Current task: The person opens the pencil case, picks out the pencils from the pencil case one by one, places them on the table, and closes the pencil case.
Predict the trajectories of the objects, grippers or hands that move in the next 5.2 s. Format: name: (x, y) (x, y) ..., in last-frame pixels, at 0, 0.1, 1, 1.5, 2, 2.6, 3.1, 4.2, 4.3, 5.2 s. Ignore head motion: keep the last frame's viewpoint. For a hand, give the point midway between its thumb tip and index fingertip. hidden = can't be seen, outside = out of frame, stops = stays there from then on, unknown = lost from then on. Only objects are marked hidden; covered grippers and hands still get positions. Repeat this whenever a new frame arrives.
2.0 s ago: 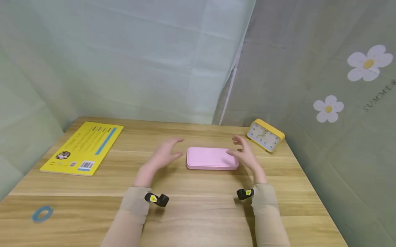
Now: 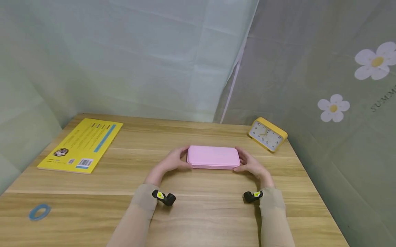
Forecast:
pink pencil case: (213, 157) (214, 157) (214, 157) (214, 157) (214, 157) (214, 155) (213, 149) stops
left hand: (185, 156) (185, 156) (185, 155) (186, 154) (187, 153) (188, 139) (185, 130) (183, 137) stops

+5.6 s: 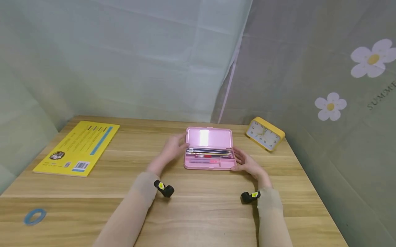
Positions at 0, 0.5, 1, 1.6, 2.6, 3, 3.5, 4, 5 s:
yellow pencil: (209, 154) (209, 154) (209, 154) (209, 153) (208, 152) (204, 152) (184, 147) (160, 151) (150, 151)
left hand: (182, 138) (187, 149) (187, 152) (188, 153) (187, 153) (182, 150) (166, 145) (139, 149) (126, 148)

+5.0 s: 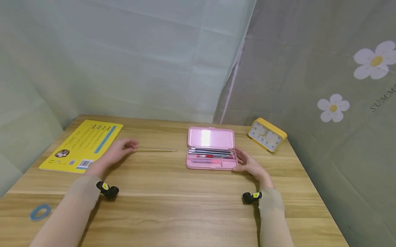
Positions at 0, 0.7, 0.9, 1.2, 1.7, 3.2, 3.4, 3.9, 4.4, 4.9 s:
left hand: (129, 147) (128, 147) (129, 147) (135, 145) (160, 144) (190, 152) stops

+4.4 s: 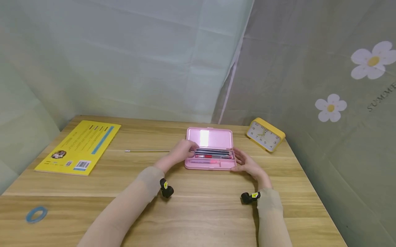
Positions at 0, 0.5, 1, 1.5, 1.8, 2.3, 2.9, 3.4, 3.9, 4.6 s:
black pencil: (210, 151) (210, 151) (206, 149) (191, 145) (178, 144) (156, 148) (149, 152) stops
left hand: (189, 151) (190, 150) (187, 146) (169, 142) (154, 141) (132, 145) (124, 150) stops

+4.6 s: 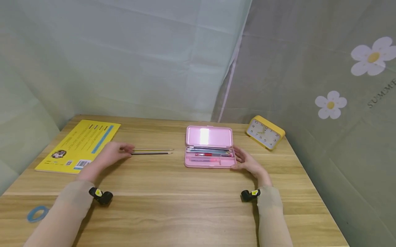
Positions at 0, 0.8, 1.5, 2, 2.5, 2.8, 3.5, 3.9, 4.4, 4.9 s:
left hand: (125, 151) (164, 141) (187, 144) (189, 147) (189, 148) (190, 147) stops

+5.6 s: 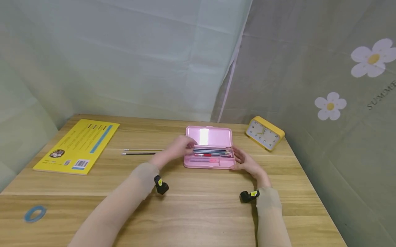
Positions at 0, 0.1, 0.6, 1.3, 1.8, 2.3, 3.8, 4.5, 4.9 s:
dark blue pencil: (207, 148) (206, 148) (198, 142) (164, 145) (149, 152) (145, 156) stops
left hand: (188, 148) (186, 148) (176, 142) (143, 144) (127, 151) (122, 154) (123, 155) (142, 150) (162, 147)

